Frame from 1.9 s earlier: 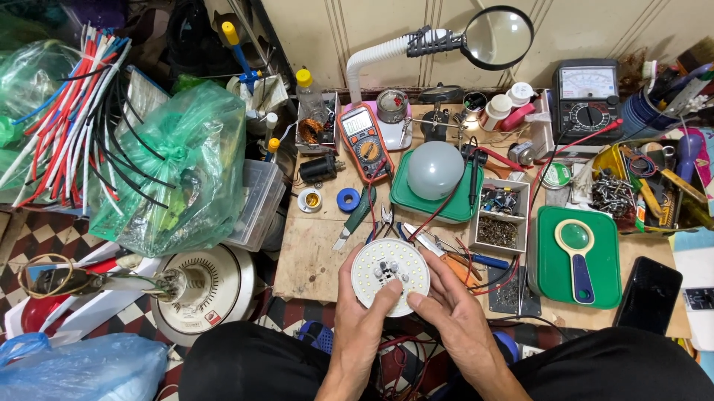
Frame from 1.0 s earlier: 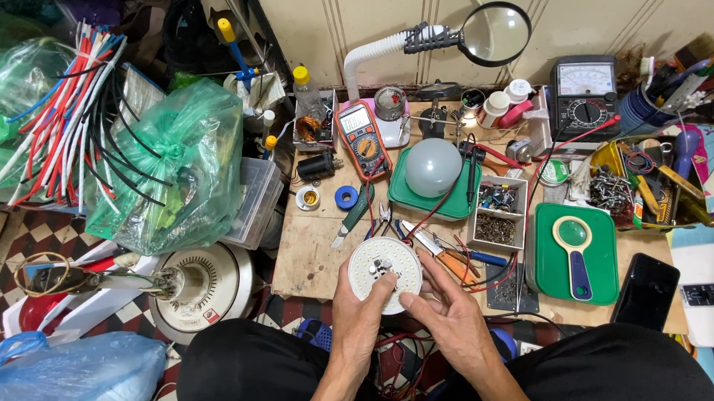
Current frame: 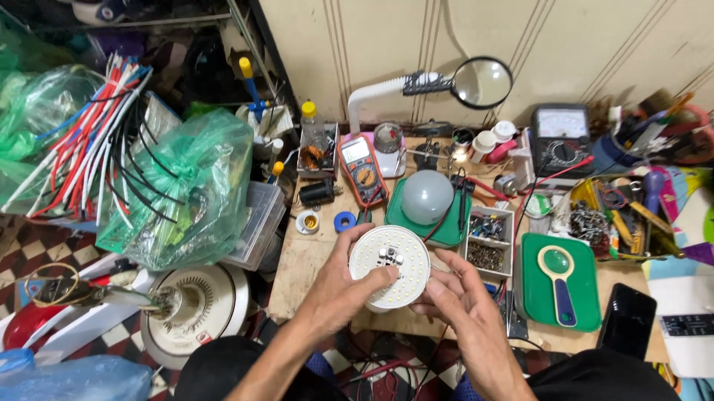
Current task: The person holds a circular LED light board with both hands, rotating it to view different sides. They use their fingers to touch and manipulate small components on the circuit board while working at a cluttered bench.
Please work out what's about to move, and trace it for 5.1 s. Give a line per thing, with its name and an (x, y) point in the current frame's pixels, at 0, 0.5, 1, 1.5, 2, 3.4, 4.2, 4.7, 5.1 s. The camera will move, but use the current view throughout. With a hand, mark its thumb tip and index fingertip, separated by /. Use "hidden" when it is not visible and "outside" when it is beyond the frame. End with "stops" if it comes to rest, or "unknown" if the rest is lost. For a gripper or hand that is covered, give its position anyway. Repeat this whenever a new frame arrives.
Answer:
white circular LED light board: (389, 266) (389, 206) (398, 206) (378, 202) (368, 200) (375, 209) stops
left hand: (393, 272)/(371, 227) (376, 218)/(369, 158) (387, 228)/(381, 164) (366, 218)/(362, 160) (363, 212)/(353, 166) (367, 220)/(361, 172) (366, 218)/(360, 170) stops
right hand: (434, 281)/(435, 252) (415, 225)/(426, 186) (419, 225)/(428, 192) (396, 217)/(407, 190) (386, 215)/(397, 190) (397, 223)/(404, 199) stops

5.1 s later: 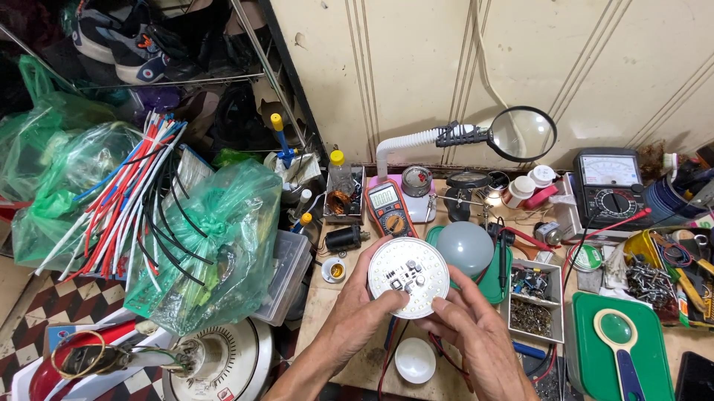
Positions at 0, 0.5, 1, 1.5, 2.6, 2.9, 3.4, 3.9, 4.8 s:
left hand: (401, 297)/(393, 238) (397, 299)/(396, 237) (394, 299)/(396, 233) (396, 300)/(398, 233) (397, 298)/(393, 233) (393, 297)/(393, 232) (409, 291)/(392, 236) (409, 292)/(392, 236) (422, 309)/(407, 242)
right hand: (437, 296)/(443, 265) (439, 297)/(442, 265) (442, 298)/(443, 263) (441, 297)/(443, 262) (439, 298)/(444, 266) (435, 302)/(443, 263) (433, 308)/(441, 261) (430, 311)/(440, 263) (442, 297)/(453, 276)

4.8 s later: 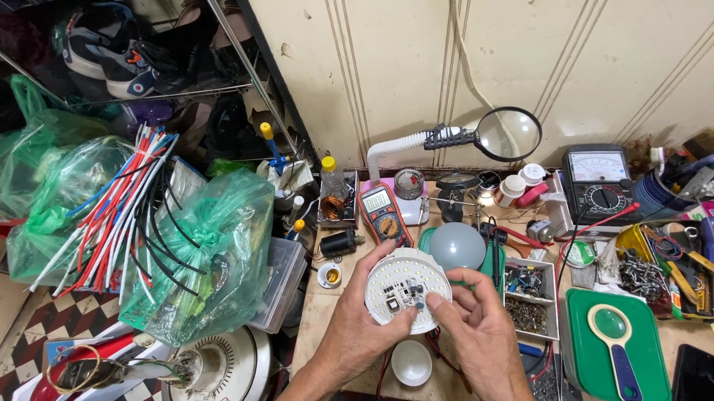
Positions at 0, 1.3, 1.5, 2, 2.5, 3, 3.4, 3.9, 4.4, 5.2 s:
left hand: (412, 311)/(395, 244) (407, 296)/(400, 251) (406, 289)/(401, 250) (405, 283)/(406, 256) (402, 282)/(405, 256) (400, 281)/(408, 258) (404, 288)/(403, 252) (406, 287)/(401, 255) (410, 285)/(399, 255) (398, 288)/(391, 245)
right hand: (433, 298)/(444, 277) (426, 306)/(447, 270) (427, 307)/(448, 270) (426, 301)/(447, 267) (428, 304)/(449, 269) (424, 306)/(446, 266) (424, 307)/(446, 266) (426, 311)/(444, 265) (431, 305)/(443, 266) (439, 292)/(444, 263)

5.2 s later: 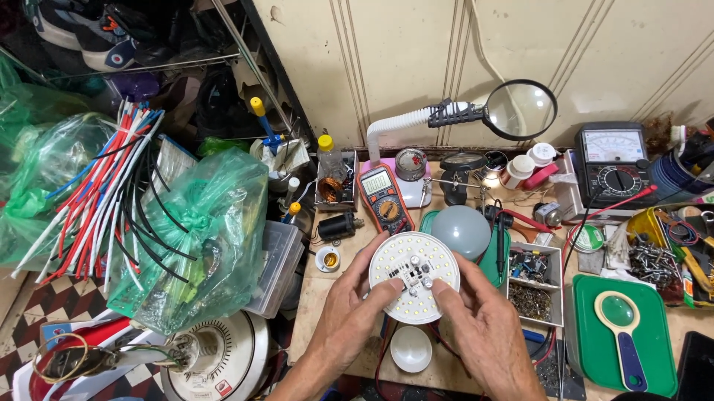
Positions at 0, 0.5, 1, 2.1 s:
white circular LED light board: (414, 277) (407, 280) (405, 281) (406, 357)
left hand: (397, 281)/(389, 232) (400, 268)/(395, 236) (399, 269)/(395, 238) (390, 345)/(387, 319)
right hand: (440, 284)/(446, 251) (430, 291)/(437, 255) (427, 294)/(438, 256) (426, 366)/(434, 330)

